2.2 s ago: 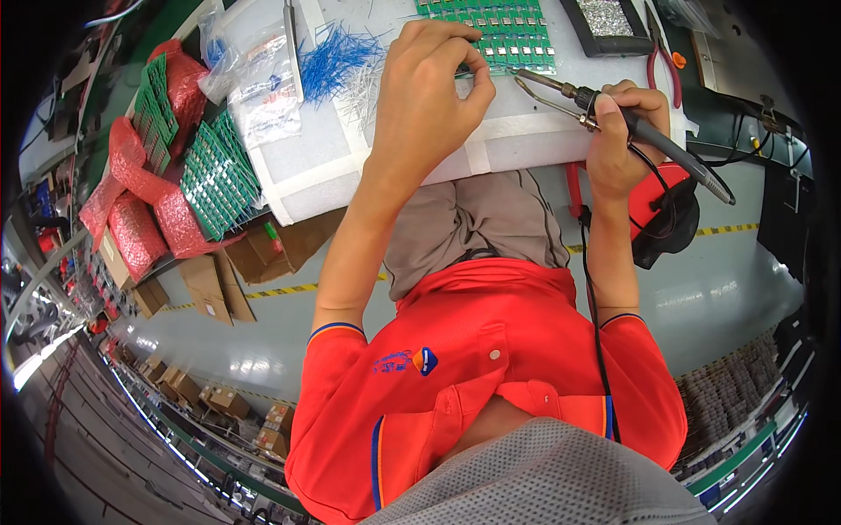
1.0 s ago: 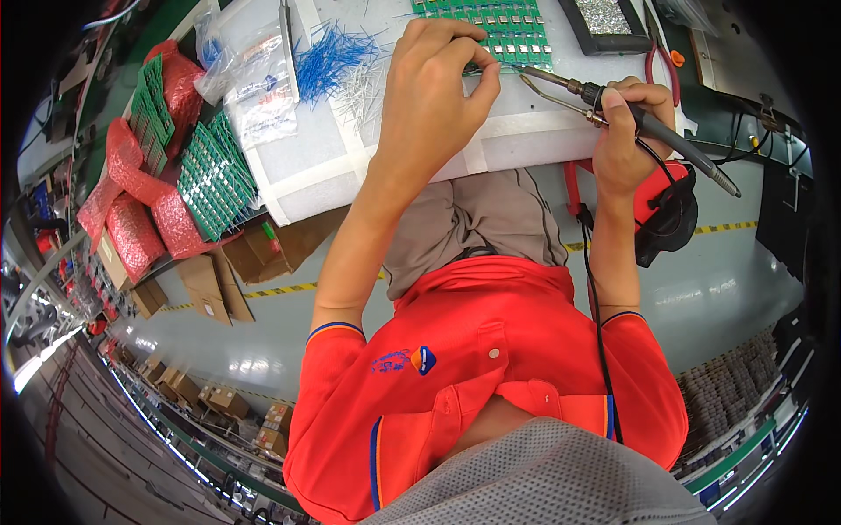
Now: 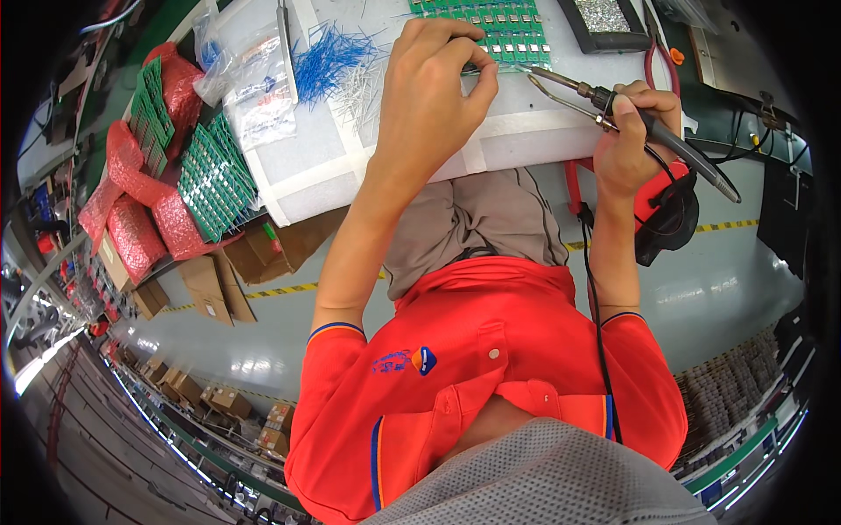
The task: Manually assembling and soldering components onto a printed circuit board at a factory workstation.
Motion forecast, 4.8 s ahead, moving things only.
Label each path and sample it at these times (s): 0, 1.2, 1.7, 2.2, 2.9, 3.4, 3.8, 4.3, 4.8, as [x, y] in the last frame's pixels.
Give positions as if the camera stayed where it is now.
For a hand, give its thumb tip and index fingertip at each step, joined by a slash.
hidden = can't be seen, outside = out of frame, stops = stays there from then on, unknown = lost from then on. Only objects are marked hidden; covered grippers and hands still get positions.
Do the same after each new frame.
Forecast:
soldering iron with solder feed tube: [633, 115] [638, 96] [636, 96] [636, 96] [628, 89] [590, 71] [589, 72] [644, 105] [635, 114]
small bunch of thin white wires: hidden [358, 103] [360, 106] [339, 93] [446, 77] [533, 77] [534, 79] [503, 69] [508, 68]
left hand: [485, 66]/[477, 65] [347, 111]/[340, 111] [354, 120]/[345, 121] [335, 95]/[331, 85] [432, 90]/[437, 75] [510, 81]/[509, 62] [522, 91]/[524, 73] [494, 68]/[491, 65] [498, 67]/[494, 60]
right hand: [616, 97]/[632, 101] [640, 87]/[645, 90] [639, 84]/[644, 88] [641, 85]/[645, 90] [628, 83]/[629, 69] [539, 88]/[569, 45] [542, 87]/[573, 46] [624, 91]/[638, 84] [609, 99]/[631, 95]

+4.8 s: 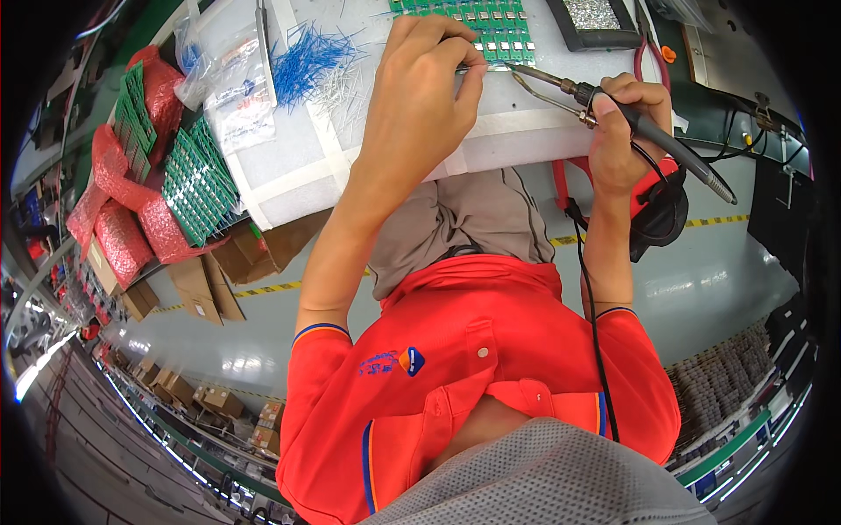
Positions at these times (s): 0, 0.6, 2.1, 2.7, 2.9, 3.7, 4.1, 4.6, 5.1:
soldering iron with solder feed tube: [623, 114] [628, 108] [605, 71] [634, 119] [630, 117] [643, 121] stops
small bunch of thin white wires: [490, 67] [488, 69] [527, 76] [501, 63] [502, 63] [505, 62] [515, 63] stops
left hand: [480, 66]/[476, 59] [471, 68]/[466, 64] [507, 83]/[501, 80] [492, 59]/[488, 57] unknown
right hand: [597, 98]/[619, 94] [611, 90]/[627, 87] [555, 90]/[591, 45] [616, 105]/[631, 105] [612, 100]/[628, 104] [630, 108]/[643, 106] [638, 108]/[648, 110] [634, 105]/[642, 105] [631, 104]/[640, 103]

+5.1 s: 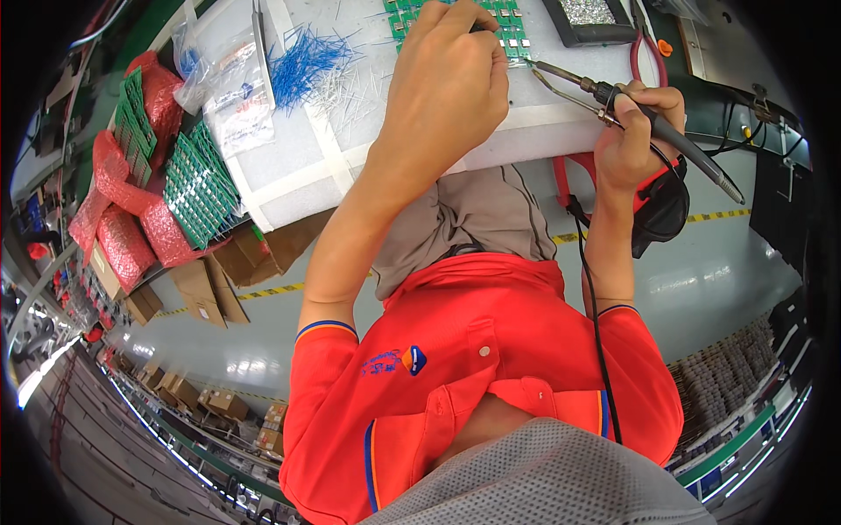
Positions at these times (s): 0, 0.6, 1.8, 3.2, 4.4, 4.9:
soldering iron with solder feed tube: [640, 112] [601, 50] [534, 53] [543, 60] [561, 32] [552, 27]
small bunch of thin white wires: [513, 60] [480, 65] [379, 51] [361, 58] [316, 88] [308, 86]
left hand: [499, 58]/[493, 57] [470, 62]/[463, 59] [367, 49]/[364, 51] [349, 64]/[344, 57] [309, 94]/[308, 97] [303, 97]/[301, 99]
right hand: [628, 99]/[637, 97] [596, 53]/[585, 18] [501, 46]/[522, 35] [488, 42]/[509, 33] [516, 10]/[525, 6] [513, 9]/[523, 10]

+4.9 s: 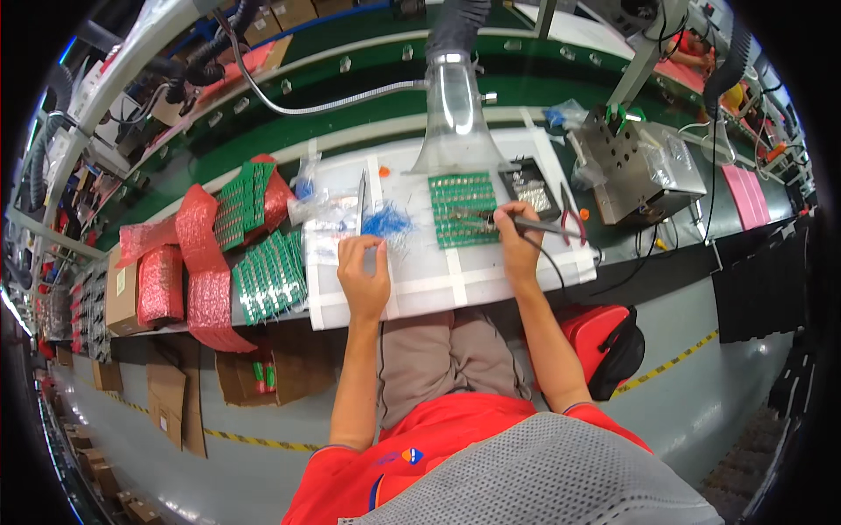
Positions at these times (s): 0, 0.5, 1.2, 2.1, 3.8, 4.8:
small bunch of thin white wires: [386, 240] [385, 242] [382, 244] [438, 228] [438, 229] [444, 226]
left hand: [382, 246]/[379, 247] [380, 246]/[378, 248] [379, 247]/[378, 250] [433, 229]/[431, 228] [432, 230]/[428, 229] [440, 228]/[437, 223]
right hand: [496, 214]/[501, 214] [491, 212]/[496, 213] [490, 213]/[492, 213] [502, 225]/[511, 220] [498, 233]/[507, 228] [508, 235]/[514, 230]

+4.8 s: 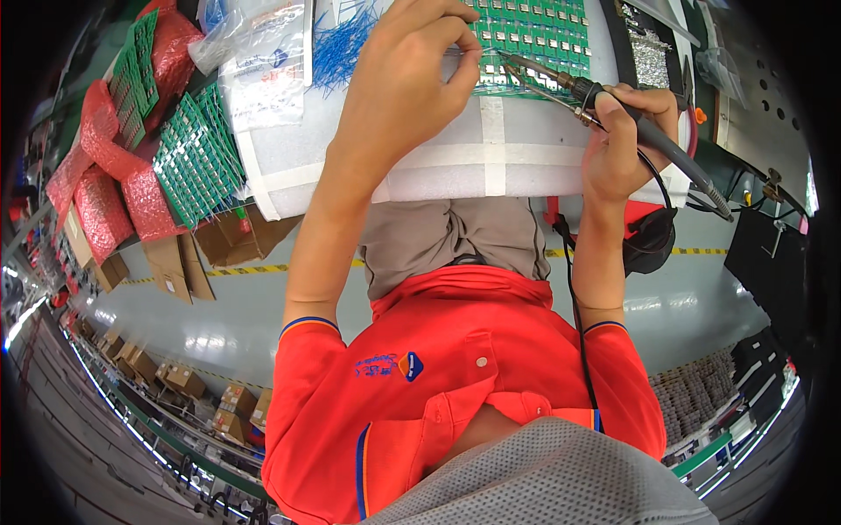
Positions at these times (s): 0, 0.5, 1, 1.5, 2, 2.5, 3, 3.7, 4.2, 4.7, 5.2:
soldering iron with solder feed tube: [622, 112] [620, 122] [607, 100] [590, 71] [588, 75] [594, 66] [598, 77] [610, 81] [608, 75] [618, 86] [645, 122]
small bunch of thin white wires: [486, 51] [487, 58] [468, 47] [498, 42] [530, 69] [533, 59] [541, 78] [537, 79] [538, 79] [507, 68] [514, 55]
left hand: [476, 52]/[472, 44] [478, 62]/[473, 55] [463, 58]/[456, 54] [491, 53]/[484, 46] [522, 70]/[515, 61] [518, 65]/[511, 57] [532, 87]/[526, 78] [521, 89]/[515, 82] [527, 88]/[521, 80] [500, 78]/[491, 69] [503, 59]/[498, 56]
right hand: [605, 99]/[619, 100] [600, 106]/[619, 106] [587, 83]/[593, 75] [552, 66]/[572, 39] [538, 79]/[566, 40] [540, 74]/[572, 29] [546, 87]/[579, 42] [550, 84]/[586, 42] [552, 84]/[589, 41] [572, 81]/[600, 55] [629, 104]/[643, 107]

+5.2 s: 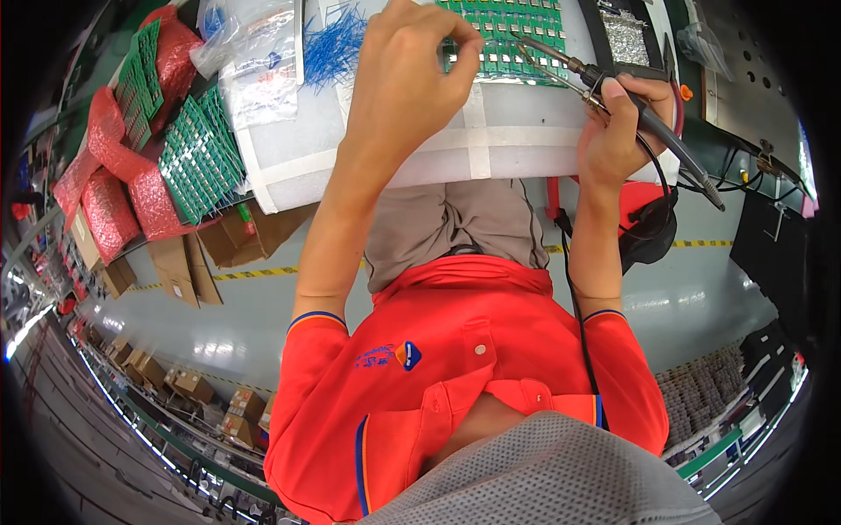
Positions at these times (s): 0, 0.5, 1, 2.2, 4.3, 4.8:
left hand: [477, 45]/[471, 42] [487, 59]/[484, 55] [480, 58]/[476, 53] [469, 43]/[465, 39] [478, 43]/[471, 39] [480, 39]/[473, 33]

